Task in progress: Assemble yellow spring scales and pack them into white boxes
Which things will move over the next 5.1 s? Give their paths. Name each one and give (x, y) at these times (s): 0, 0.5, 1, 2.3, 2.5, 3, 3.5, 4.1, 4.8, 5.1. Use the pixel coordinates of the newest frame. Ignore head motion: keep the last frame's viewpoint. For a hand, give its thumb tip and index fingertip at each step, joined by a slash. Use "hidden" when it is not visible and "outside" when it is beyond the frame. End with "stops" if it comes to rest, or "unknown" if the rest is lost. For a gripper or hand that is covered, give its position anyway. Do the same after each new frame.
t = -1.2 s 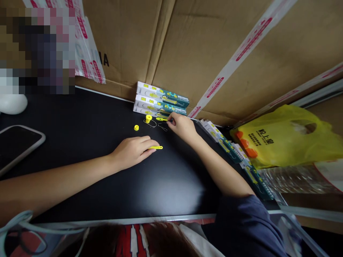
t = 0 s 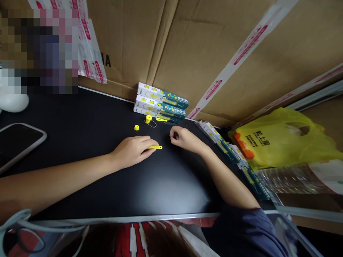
metal wire hook: (170, 136) (162, 160) (162, 162) (159, 153) (160, 150) (158, 152) (158, 154) (158, 153) hidden hidden
left hand: (154, 149)/(157, 148) (156, 152)/(157, 149) (152, 152)/(157, 152) (157, 152)/(154, 155) (157, 153)/(153, 157) (155, 152)/(151, 158) (152, 155)/(152, 161) (153, 156)/(152, 161) (155, 154)/(153, 162) (155, 154)/(151, 163)
right hand: (171, 140)/(172, 139) (158, 152)/(161, 155) (156, 153)/(159, 156) (160, 148)/(162, 151) (160, 149)/(162, 151) (158, 154)/(162, 154) (157, 157)/(163, 158) (156, 155)/(161, 156) (156, 154)/(163, 156) (155, 153)/(162, 156)

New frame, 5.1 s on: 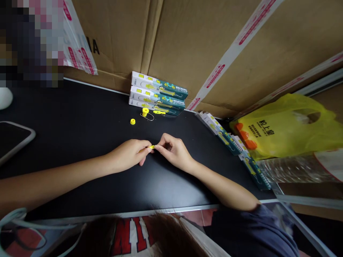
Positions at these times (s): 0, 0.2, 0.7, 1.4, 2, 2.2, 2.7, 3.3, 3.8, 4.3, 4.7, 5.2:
yellow rod with spring and end cap: (152, 147) (151, 148) (154, 146) (152, 137) (148, 131) (148, 131) (141, 126) (142, 126) (139, 127) (139, 130) (139, 127) (132, 131)
metal wire hook: hidden hidden hidden hidden hidden hidden (154, 142) (154, 144) (153, 146) (151, 146) (152, 146) (130, 152)
left hand: (152, 149)/(148, 159) (152, 149)/(149, 159) (154, 148)/(159, 138) (148, 123)/(155, 128) (144, 119)/(146, 120) (142, 118)/(146, 120) (134, 109)/(136, 113) (136, 109)/(137, 115) (138, 110)/(133, 118) (137, 112)/(140, 118) (136, 115)/(141, 112) (136, 112)/(144, 113)
right hand: (152, 148)/(161, 151) (153, 147)/(160, 153) (157, 147)/(160, 154) (167, 135)/(174, 138) (157, 147)/(161, 141) (156, 147)/(161, 140) (154, 147)/(158, 142) (151, 155)/(159, 156) (154, 151)/(154, 157) (153, 148)/(157, 155) (150, 152)/(155, 159) (143, 174)/(134, 156)

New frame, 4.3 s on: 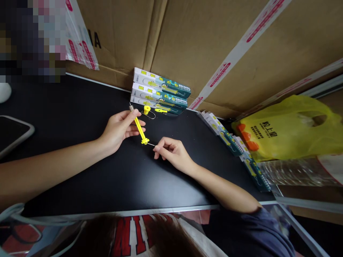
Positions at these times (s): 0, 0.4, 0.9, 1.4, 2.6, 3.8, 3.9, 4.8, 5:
yellow rod with spring and end cap: (139, 128) (140, 125) (132, 129) (135, 136) (133, 147) (124, 162) stops
metal wire hook: (152, 145) (153, 145) (130, 151) (117, 157) (123, 166) (117, 173) stops
flat yellow slotted adjuster piece: (161, 111) (161, 111) (161, 111) (161, 111) (162, 127) (160, 143) (160, 143) (160, 144) (156, 139)
left hand: (138, 110)/(141, 115) (137, 113)/(142, 109) (137, 109)/(146, 111) (145, 120)/(151, 123) (151, 134)/(148, 132) (154, 140)/(148, 146) stops
right hand: (153, 147)/(158, 154) (151, 151)/(155, 158) (143, 172)/(135, 155) (168, 123)/(165, 122) (161, 127)/(165, 131) (157, 135)/(157, 140) (156, 135)/(157, 140) (156, 137)/(159, 140) (155, 138)/(160, 139)

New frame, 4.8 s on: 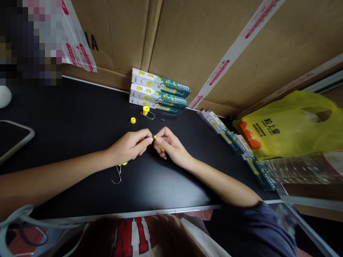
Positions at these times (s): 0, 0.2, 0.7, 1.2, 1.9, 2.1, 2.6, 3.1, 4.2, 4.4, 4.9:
yellow rod with spring and end cap: (124, 163) (125, 164) (124, 167) (126, 168) (127, 169) (134, 159) (138, 160) (139, 159) (138, 161) (138, 161) (138, 158)
metal wire hook: (117, 176) (117, 176) (116, 179) (115, 180) (108, 182) (107, 179) (111, 180) (117, 186) (116, 186) (115, 186) (117, 180)
flat yellow slotted adjuster piece: (159, 145) (155, 139) (156, 141) (155, 142) (163, 145) (163, 144) (161, 140) (160, 135) (161, 136) (162, 138) (163, 133)
clear plastic scale tube: hidden hidden hidden hidden hidden hidden hidden hidden (188, 110) (184, 113) (174, 123)
left hand: (153, 140)/(149, 146) (152, 139)/(149, 146) (152, 138)/(149, 146) (152, 141)/(149, 149) (154, 141)/(150, 155) (154, 140)/(148, 154) (158, 144)/(160, 151) (155, 142)/(156, 145) (157, 146)/(161, 150) (158, 146)/(160, 151) (158, 142)/(147, 140)
right hand: (155, 138)/(159, 140) (155, 139)/(159, 140) (153, 144)/(160, 143) (153, 145)/(159, 145) (157, 147)/(163, 149) (159, 145)/(165, 147) (166, 137)/(161, 139) (181, 122)/(180, 119) (193, 106)/(190, 106) (188, 110)/(184, 108) (178, 118)/(177, 118)

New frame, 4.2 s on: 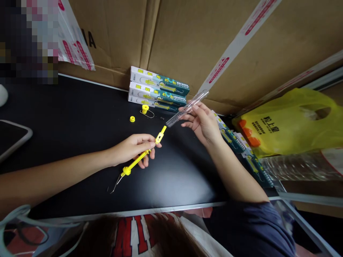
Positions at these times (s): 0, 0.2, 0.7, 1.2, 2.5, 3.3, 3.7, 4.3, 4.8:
yellow rod with spring and end cap: (138, 160) (137, 160) (138, 157) (137, 153) (156, 137) (156, 142) (156, 141) (159, 142) (176, 128)
metal wire hook: (115, 185) (115, 185) (117, 179) (118, 175) hidden hidden (134, 161) (147, 149) (157, 140)
flat yellow slotted adjuster piece: (161, 135) (161, 137) (162, 132) (163, 130) (177, 120) (187, 118) (186, 117) (193, 121) (216, 107)
clear plastic scale tube: (187, 109) (183, 112) (173, 122) (176, 118) (182, 117) (175, 127) (176, 126) (186, 126) (208, 111)
left hand: (157, 145)/(160, 149) (157, 145)/(160, 150) (157, 141)/(146, 139) (150, 148)/(149, 139) (154, 139)/(156, 145) (152, 140)/(156, 133) (151, 144)/(158, 133) (151, 142)/(159, 135) (155, 140)/(156, 142)
right hand: (192, 104)/(189, 104) (187, 109)/(183, 106) (177, 117)/(176, 116) (181, 113)/(181, 114) (182, 116)/(178, 112) (170, 132)/(168, 129) (172, 129)/(169, 124) (159, 146)/(166, 135) (177, 129)/(186, 119)

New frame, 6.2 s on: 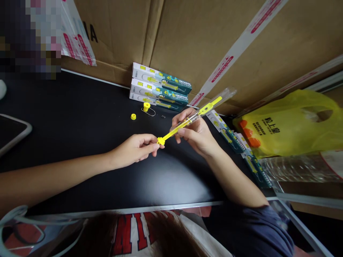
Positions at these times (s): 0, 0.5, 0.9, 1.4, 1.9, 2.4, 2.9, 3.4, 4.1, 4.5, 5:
yellow rod with spring and end cap: (175, 131) (173, 131) (174, 132) (175, 132) (174, 133) (172, 134) (167, 134) (155, 114) (146, 117) stops
flat yellow slotted adjuster piece: (210, 106) (207, 102) (209, 102) (209, 101) (203, 100) (198, 105) (199, 118) (187, 98) (179, 119) (178, 119) (179, 123)
clear plastic scale tube: (201, 113) (189, 119) (190, 119) (190, 118) (186, 119) (183, 122) (180, 128) (167, 108) (159, 117) (158, 118) (160, 120)
left hand: (162, 146)/(161, 151) (162, 147)/(159, 153) (162, 149)/(159, 155) (164, 149)/(158, 155) (162, 151)/(159, 157) (161, 150)/(158, 157) (157, 143)/(155, 149) (144, 117)/(142, 128) (135, 112)/(126, 119) (133, 114)/(126, 120) (135, 115)/(127, 122)
right hand: (175, 131)/(182, 121) (169, 138)/(170, 129) (167, 139)/(169, 132) (166, 140)/(169, 133) (164, 140)/(168, 134) (165, 140)/(167, 136) (155, 142)/(161, 135) (166, 120)/(166, 114) (185, 122)/(190, 120) (188, 123)/(192, 121) (184, 126)/(188, 124)

